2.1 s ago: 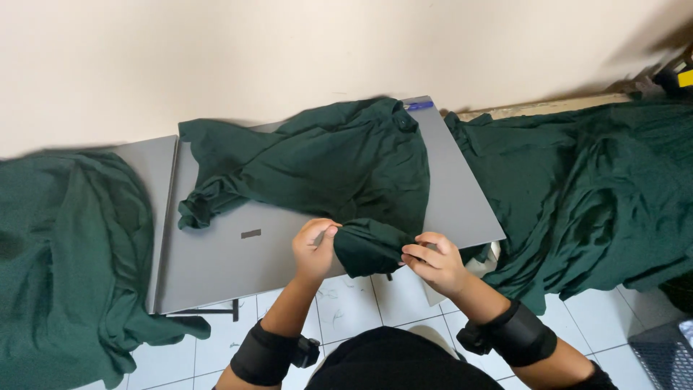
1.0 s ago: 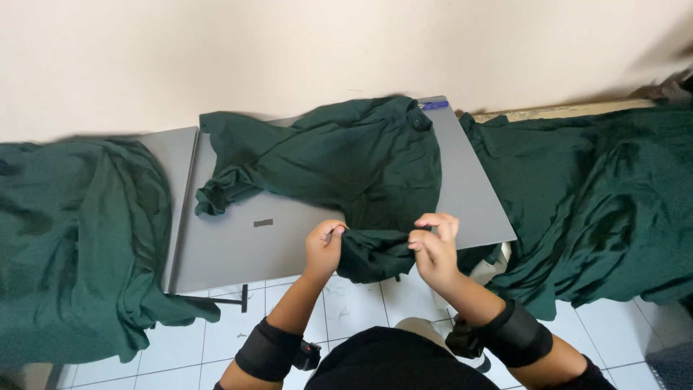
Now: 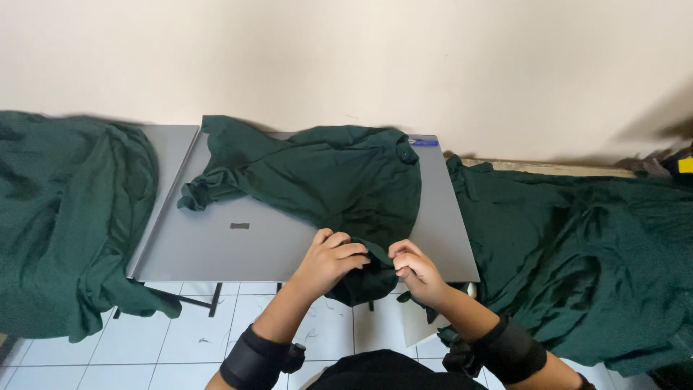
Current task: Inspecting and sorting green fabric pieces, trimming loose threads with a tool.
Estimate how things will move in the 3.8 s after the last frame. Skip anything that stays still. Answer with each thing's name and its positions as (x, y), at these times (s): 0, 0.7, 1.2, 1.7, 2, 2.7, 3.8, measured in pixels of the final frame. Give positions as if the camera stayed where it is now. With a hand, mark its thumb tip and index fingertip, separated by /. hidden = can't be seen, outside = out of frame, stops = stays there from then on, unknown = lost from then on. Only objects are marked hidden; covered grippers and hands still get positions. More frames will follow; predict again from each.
dark green long-sleeved shirt: (327, 182) (324, 183) (313, 186) (313, 182) (311, 182) (316, 180) (341, 195)
left hand: (355, 262)/(361, 262) (283, 232)/(282, 230) (313, 250)/(313, 246) (317, 262)/(320, 245) (332, 257)/(331, 252) (331, 244)/(329, 247) (385, 326)/(381, 276)
right hand: (395, 268)/(396, 270) (394, 266)/(387, 271) (334, 281)/(336, 269) (399, 255)/(397, 257) (392, 266)/(386, 271) (366, 272)/(369, 258) (440, 296)/(435, 291)

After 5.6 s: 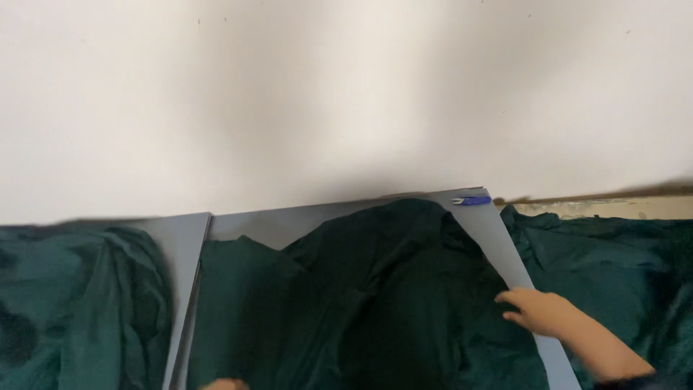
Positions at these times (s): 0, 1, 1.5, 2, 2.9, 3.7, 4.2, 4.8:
dark green long-sleeved shirt: (363, 303) (389, 358) (330, 316) (237, 110) (329, 306) (336, 305) (350, 289) (352, 286)
left hand: (240, 373)/(237, 352) (258, 366)/(268, 345) (131, 288)/(137, 261) unknown
right hand: (504, 321)/(497, 306) (481, 306)/(476, 309) (462, 177)/(456, 169) (411, 121)/(399, 99) (445, 372)/(436, 361) (445, 345)/(443, 337) (484, 368)/(479, 358) (474, 338)/(470, 326)

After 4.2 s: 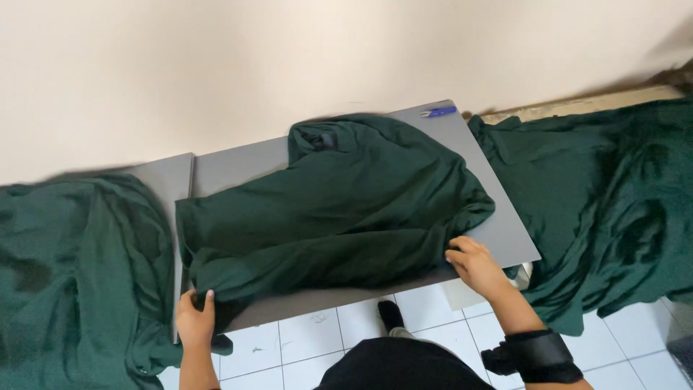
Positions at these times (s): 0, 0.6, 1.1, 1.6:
dark green long-sleeved shirt: (336, 214) (337, 212) (332, 230) (330, 226)
left hand: (207, 291)/(193, 289) (192, 309)/(186, 310) (167, 309)/(163, 311) (173, 306)/(169, 306)
right hand: (453, 262)/(448, 255) (444, 243)/(441, 233) (460, 245)/(457, 242) (457, 270)/(450, 261)

